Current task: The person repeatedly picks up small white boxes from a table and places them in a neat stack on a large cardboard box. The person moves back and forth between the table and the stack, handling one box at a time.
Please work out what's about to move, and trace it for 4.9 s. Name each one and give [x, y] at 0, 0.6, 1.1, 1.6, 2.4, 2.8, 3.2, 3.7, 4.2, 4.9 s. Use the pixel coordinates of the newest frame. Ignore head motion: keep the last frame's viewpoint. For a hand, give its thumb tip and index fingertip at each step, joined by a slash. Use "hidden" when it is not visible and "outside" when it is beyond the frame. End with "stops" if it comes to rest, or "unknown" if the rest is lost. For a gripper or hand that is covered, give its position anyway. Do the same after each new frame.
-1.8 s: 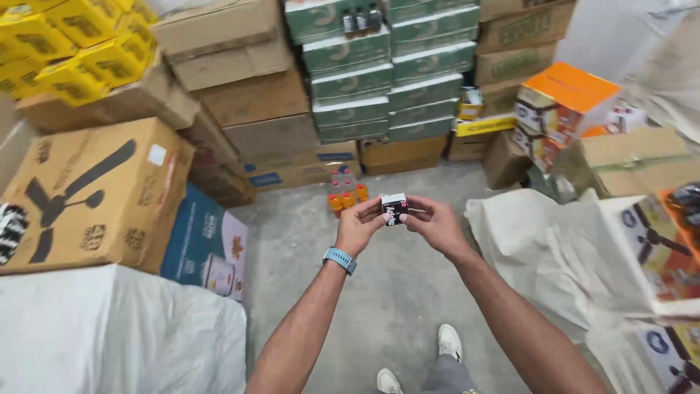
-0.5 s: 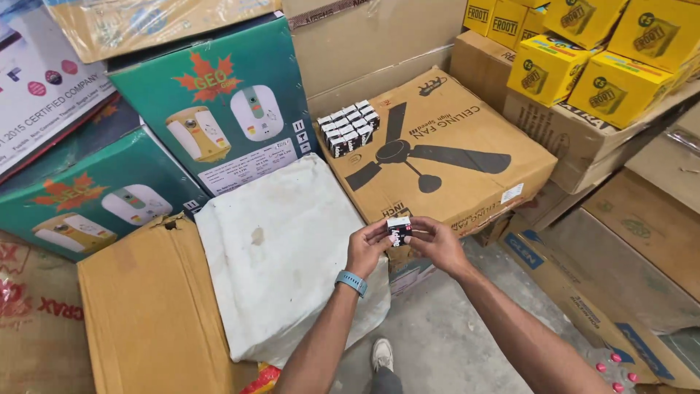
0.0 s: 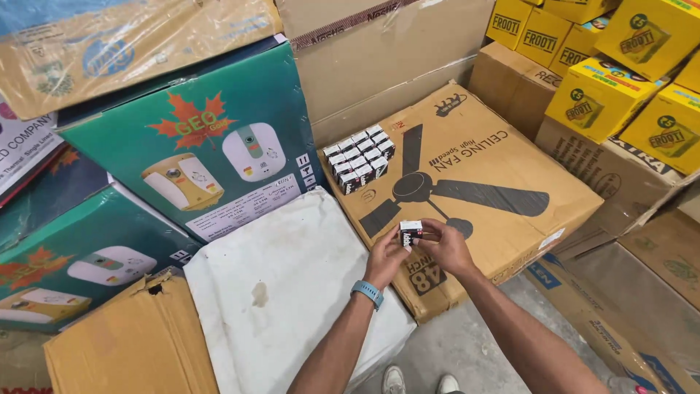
small black and white Appy carton: [410, 233] [403, 183] [390, 166] stops
left hand: [412, 248]/[399, 224] [413, 197]/[394, 190] [422, 177]/[385, 177] [413, 179]/[387, 173] [425, 200]/[411, 164] [495, 268]/[511, 227] outside outside unknown
right hand: [416, 243]/[418, 221] [408, 190]/[405, 174] [396, 171]/[392, 156] [404, 164]/[399, 152] [470, 191]/[476, 166] [554, 293]/[573, 265] outside unknown

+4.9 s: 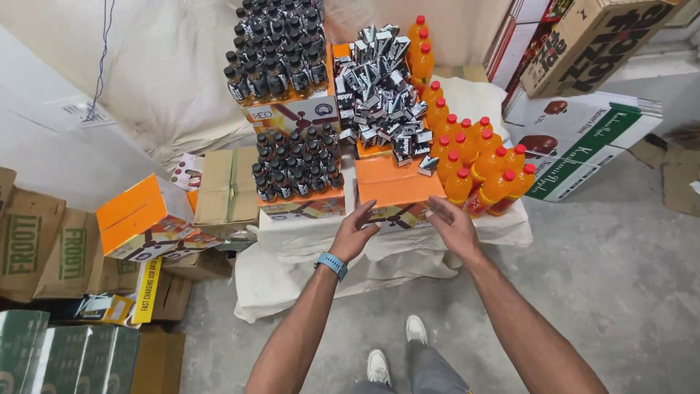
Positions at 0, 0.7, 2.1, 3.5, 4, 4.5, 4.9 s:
small black and white Appy carton: [402, 151] [406, 146] [382, 148] outside outside hidden hidden
left hand: [382, 226]/[377, 199] [405, 171]/[391, 162] [372, 161]/[366, 157] outside outside unknown
right hand: [427, 215]/[430, 195] [413, 157]/[416, 150] [384, 158]/[379, 141] outside outside unknown

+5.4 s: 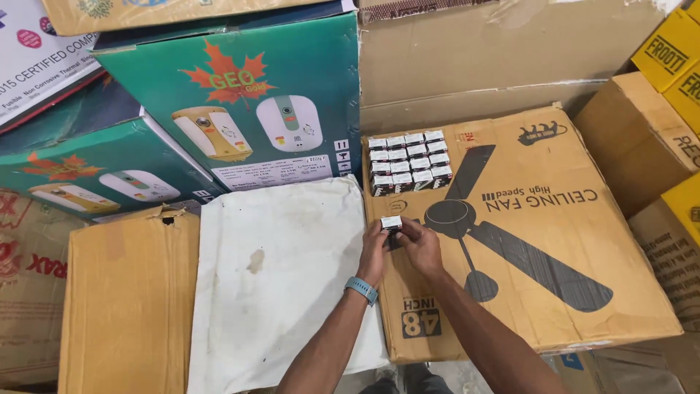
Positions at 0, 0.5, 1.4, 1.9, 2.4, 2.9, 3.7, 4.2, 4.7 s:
small black and white Appy carton: [392, 225] [382, 200] [390, 190] stops
left hand: [389, 227]/[382, 216] [395, 215]/[373, 196] [408, 211]/[399, 181] [411, 275]/[422, 235] outside outside unknown
right hand: [396, 235]/[400, 214] [393, 215]/[392, 194] [431, 203]/[434, 181] [473, 283]/[485, 256] outside outside unknown

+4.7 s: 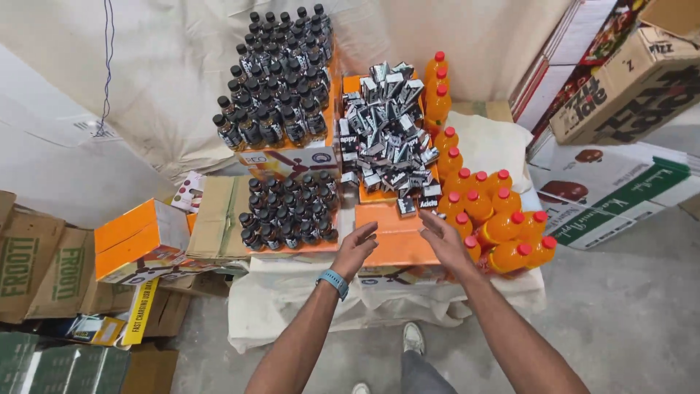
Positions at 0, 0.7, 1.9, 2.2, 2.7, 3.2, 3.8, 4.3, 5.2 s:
small black and white Appy carton: hidden [402, 192] [376, 173] [348, 190] [233, 314] outside outside hidden hidden
left hand: [378, 244]/[377, 222] [394, 195]/[389, 200] [371, 175]/[361, 167] [342, 195]/[330, 185] [231, 321]/[213, 312] outside outside unknown
right hand: [420, 232]/[421, 210] [396, 194]/[399, 180] [388, 173]/[384, 157] [358, 191]/[353, 174] [244, 312]/[233, 291] outside outside unknown

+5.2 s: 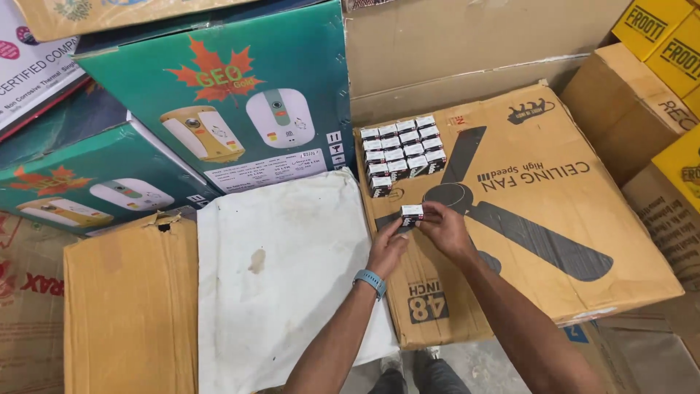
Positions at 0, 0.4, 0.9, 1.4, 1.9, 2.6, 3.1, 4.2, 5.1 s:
small black and white Appy carton: [411, 216] [402, 188] [395, 182] stops
left hand: [405, 237]/[400, 219] [413, 213]/[394, 198] [414, 212]/[396, 188] [419, 214]/[428, 179] [460, 277]/[492, 243] outside unknown
right hand: [416, 228]/[418, 205] [409, 197]/[410, 178] [412, 193]/[411, 170] [467, 202]/[469, 177] [546, 317]/[564, 286] outside unknown

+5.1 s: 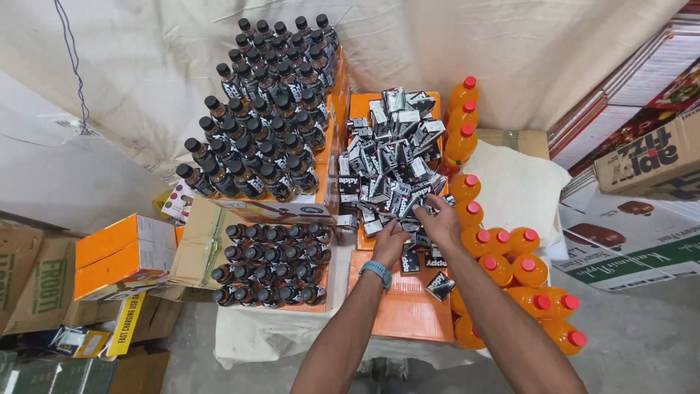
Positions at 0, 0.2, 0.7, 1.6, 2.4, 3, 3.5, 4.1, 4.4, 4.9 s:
small black and white Appy carton: [415, 205] [417, 205] [416, 210] [340, 244] outside outside outside outside hidden hidden
left hand: [409, 235]/[395, 220] [415, 236]/[396, 223] [415, 231]/[407, 221] [334, 255]/[326, 235] outside outside outside outside unknown
right hand: [414, 206]/[427, 194] [414, 209]/[425, 197] [419, 211]/[427, 196] [351, 251]/[351, 225] outside outside outside unknown

